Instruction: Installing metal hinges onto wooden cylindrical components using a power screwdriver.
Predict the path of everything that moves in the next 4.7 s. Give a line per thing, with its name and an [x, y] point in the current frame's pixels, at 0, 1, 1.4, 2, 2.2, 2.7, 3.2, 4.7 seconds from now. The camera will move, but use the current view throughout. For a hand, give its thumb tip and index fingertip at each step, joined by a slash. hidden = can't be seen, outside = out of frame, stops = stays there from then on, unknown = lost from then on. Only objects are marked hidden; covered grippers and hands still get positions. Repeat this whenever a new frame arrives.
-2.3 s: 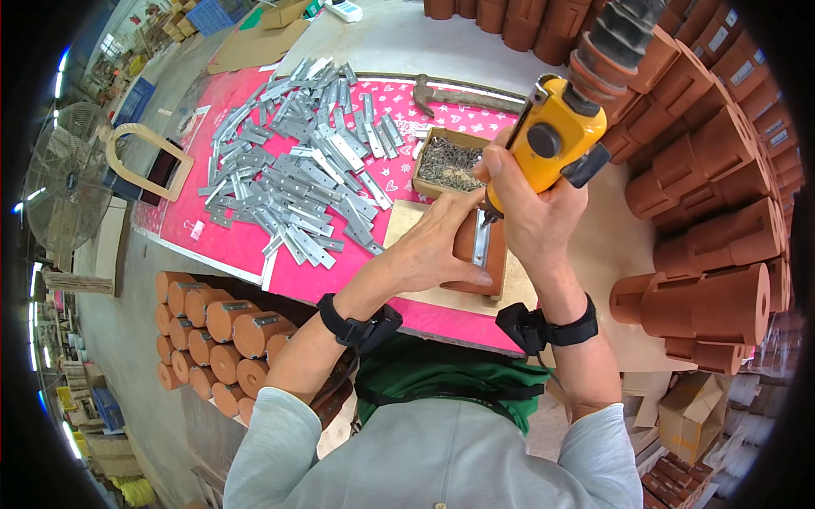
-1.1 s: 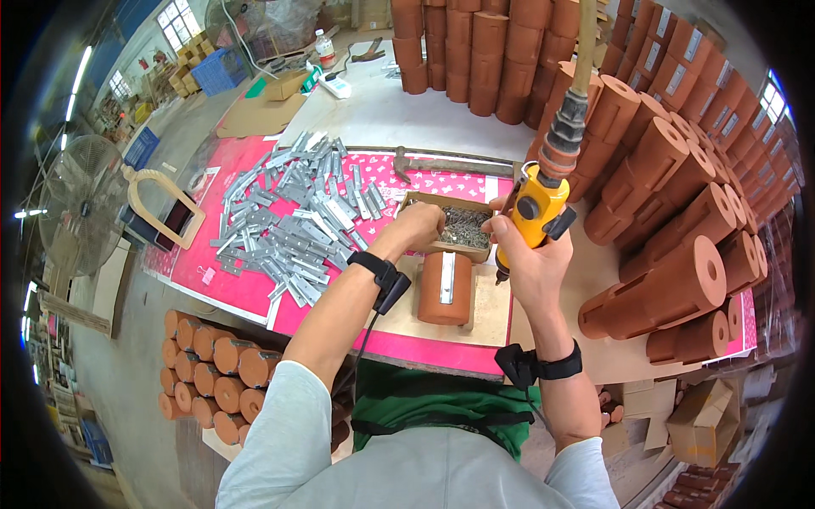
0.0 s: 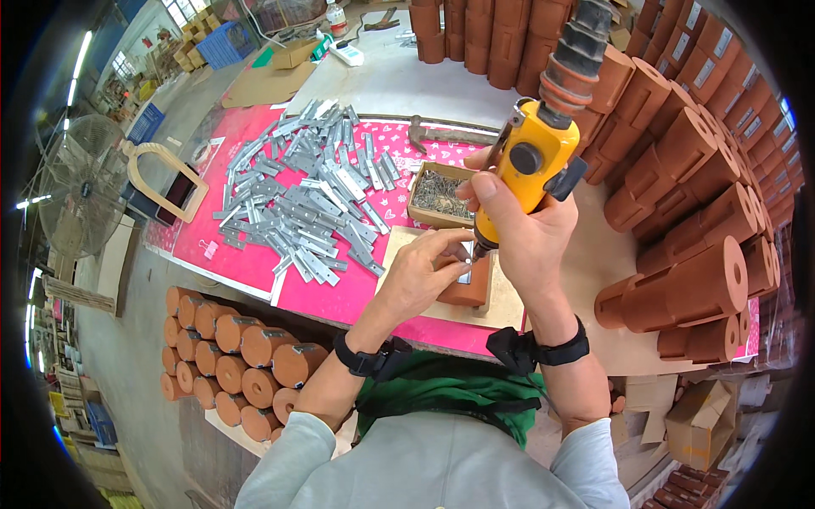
yellow power screwdriver: [532, 155] [512, 166] [510, 171] [508, 182] [515, 185] [515, 190] [507, 186] [560, 210]
left hand: [463, 266]/[469, 235] [460, 267]/[467, 243] [459, 267]/[467, 246] [476, 307]/[475, 227] [477, 304]/[471, 227] [474, 305]/[472, 224] [471, 303]/[470, 232] [420, 266]/[434, 221]
right hand: [483, 175]/[492, 154] [464, 188]/[480, 168] [462, 193]/[476, 171] [460, 202]/[471, 177] [462, 203]/[471, 182] [466, 204]/[476, 195] [465, 209]/[482, 176] [514, 226]/[535, 194]

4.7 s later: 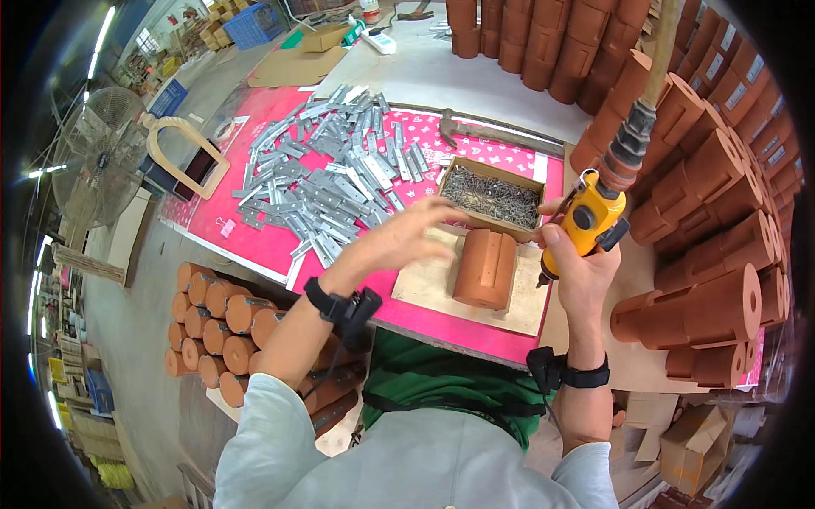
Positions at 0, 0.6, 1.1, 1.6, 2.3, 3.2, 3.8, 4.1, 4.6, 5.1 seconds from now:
yellow power screwdriver: [590, 218] [590, 220] [583, 220] [588, 216] [582, 214] [589, 208] [582, 174] [575, 166] [570, 164] [559, 173]
silver metal hinge plate: hidden hidden [424, 164] [501, 224] [492, 263] stops
small metal screw: hidden hidden hidden hidden hidden hidden [486, 213] [489, 241] [492, 264] [490, 268]
left hand: [441, 261]/[458, 216] [397, 208]/[407, 203] [416, 177]/[417, 163] [502, 219]/[507, 196] [485, 204]/[487, 189] [484, 189]/[483, 185] [480, 210]/[484, 204] [484, 240]/[490, 224] [486, 268]/[493, 242] [483, 270]/[490, 248]
right hand: [543, 230]/[566, 199] [544, 234]/[566, 206] [539, 232]/[559, 203] [545, 228]/[561, 202] [536, 228]/[557, 202] [541, 223]/[563, 196] [530, 198]/[549, 173] [523, 189]/[539, 168] [519, 176]/[525, 159] [506, 189]/[518, 169]

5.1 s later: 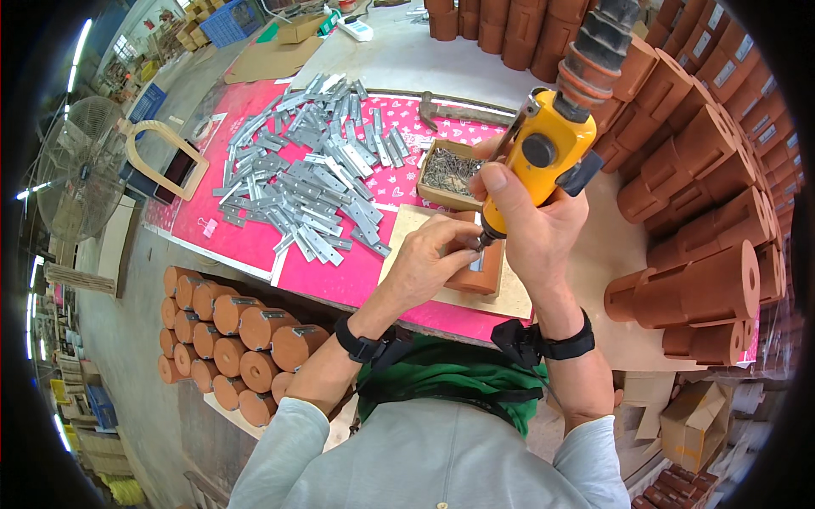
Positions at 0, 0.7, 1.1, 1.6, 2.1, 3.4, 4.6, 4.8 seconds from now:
yellow power screwdriver: [546, 149] [537, 162] [537, 174] [540, 184] [542, 171] [581, 177] [585, 176] [585, 171]
left hand: [471, 254]/[477, 231] [471, 253]/[476, 237] [487, 286]/[486, 215] [486, 287]/[486, 208] [473, 252]/[471, 197] [457, 188]/[460, 184] [460, 179]/[459, 177] [463, 167]/[458, 162]
right hand: [491, 168]/[502, 147] [483, 182]/[493, 156] [475, 192]/[490, 162] [481, 197]/[496, 179] [491, 188]/[503, 158] [526, 200]/[554, 165] [532, 201]/[563, 161] [530, 197]/[562, 155]

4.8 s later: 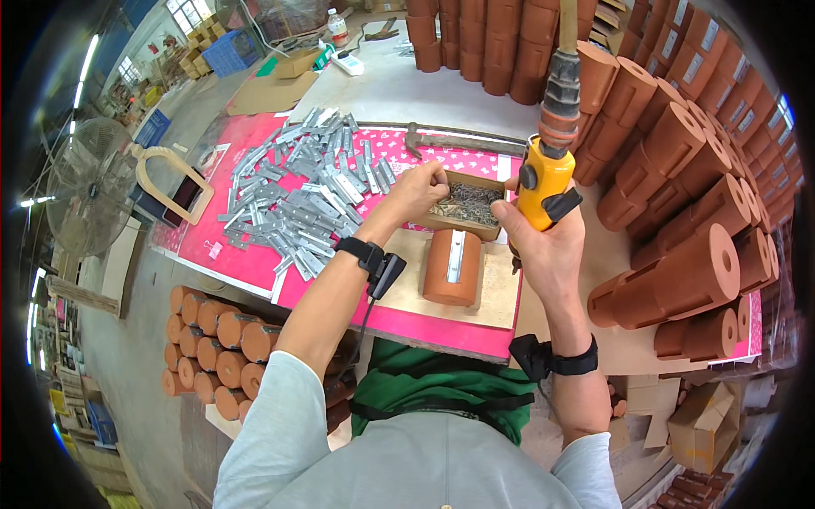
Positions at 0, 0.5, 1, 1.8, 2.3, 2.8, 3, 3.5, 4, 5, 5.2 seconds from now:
yellow power screwdriver: [545, 182] [531, 143] [515, 125] [496, 134] [490, 146] [491, 148] [489, 152] [496, 158] [501, 161] [507, 178] [502, 176]
left hand: [446, 191]/[441, 186] [448, 235]/[454, 222] [462, 247]/[464, 218] [458, 240]/[464, 221] [453, 242]/[460, 223] [455, 242]/[460, 227] [457, 258]/[460, 226] [464, 278]/[458, 210] unknown
right hand: [494, 210]/[523, 170] [485, 162]/[500, 147] [458, 149]/[473, 133] [451, 155]/[463, 140] [448, 164]/[461, 150] [449, 167]/[463, 150] [447, 171]/[462, 153] [441, 183]/[464, 152] [447, 187]/[468, 165] [457, 192]/[480, 157] [453, 191]/[466, 170]

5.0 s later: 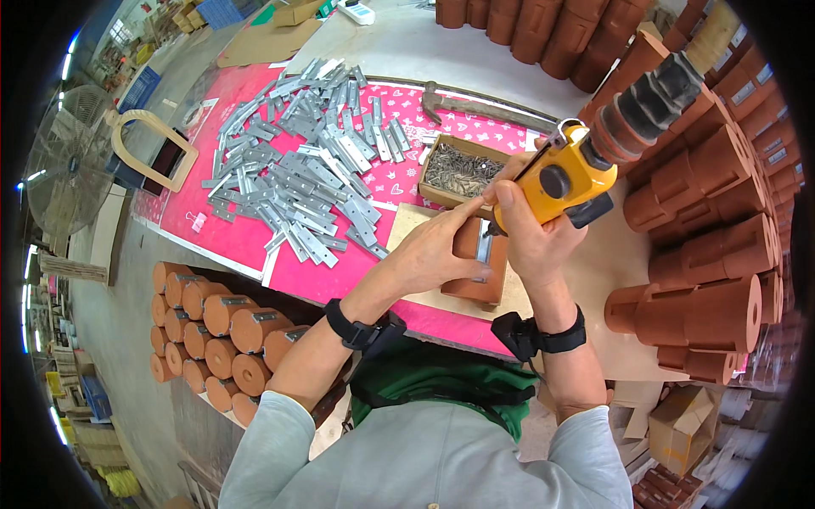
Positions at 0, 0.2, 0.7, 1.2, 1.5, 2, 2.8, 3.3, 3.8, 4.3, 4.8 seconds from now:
yellow power screwdriver: [564, 178] [559, 174] [602, 174] [602, 196] [600, 196] [603, 198] [603, 209] [600, 204] [605, 201] [599, 205] [602, 197]
silver metal hinge plate: hidden hidden hidden hidden hidden hidden hidden [385, 212] [497, 215] [487, 255] [489, 258]
left hand: [486, 275]/[482, 199] [484, 274]/[480, 198] [479, 277]/[472, 198] [475, 294]/[511, 241] [455, 295]/[485, 219] [439, 298]/[463, 225] [378, 246]/[396, 219] [382, 217]/[390, 195] [498, 199]/[497, 179] [484, 244]/[486, 217] [486, 191]/[479, 183]
right hand: [500, 184]/[535, 146] [497, 182]/[515, 158] [536, 203]/[581, 143] [557, 220]/[598, 168] [558, 215]/[599, 165] [559, 215]/[590, 171] [547, 217]/[579, 185] [546, 212]/[575, 190] [554, 210]/[577, 187] [547, 218]/[571, 193] [544, 208]/[572, 177]

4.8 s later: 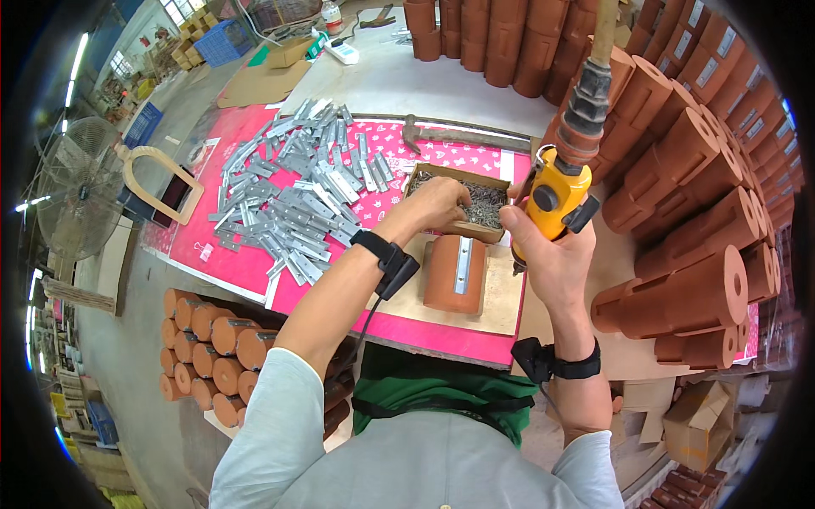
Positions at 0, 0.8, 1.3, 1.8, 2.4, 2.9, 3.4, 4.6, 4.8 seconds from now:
yellow power screwdriver: [555, 197] [562, 186] [549, 146] [535, 149] [526, 150] [523, 160] [522, 168] [539, 175] [530, 180]
left hand: [467, 211]/[461, 205] [454, 200]/[448, 198] [458, 255]/[465, 228] [465, 256]/[473, 222] [463, 248]/[471, 222] [461, 249]/[470, 226] [461, 275]/[466, 221] [464, 279]/[455, 218] [464, 279]/[455, 218]
right hand: [501, 214]/[526, 184] [510, 202]/[535, 180] [496, 160]/[503, 145] [481, 162]/[489, 145] [474, 164]/[484, 148] [474, 171]/[486, 156] [470, 181]/[484, 162] [482, 185]/[500, 152] [477, 190]/[493, 161]

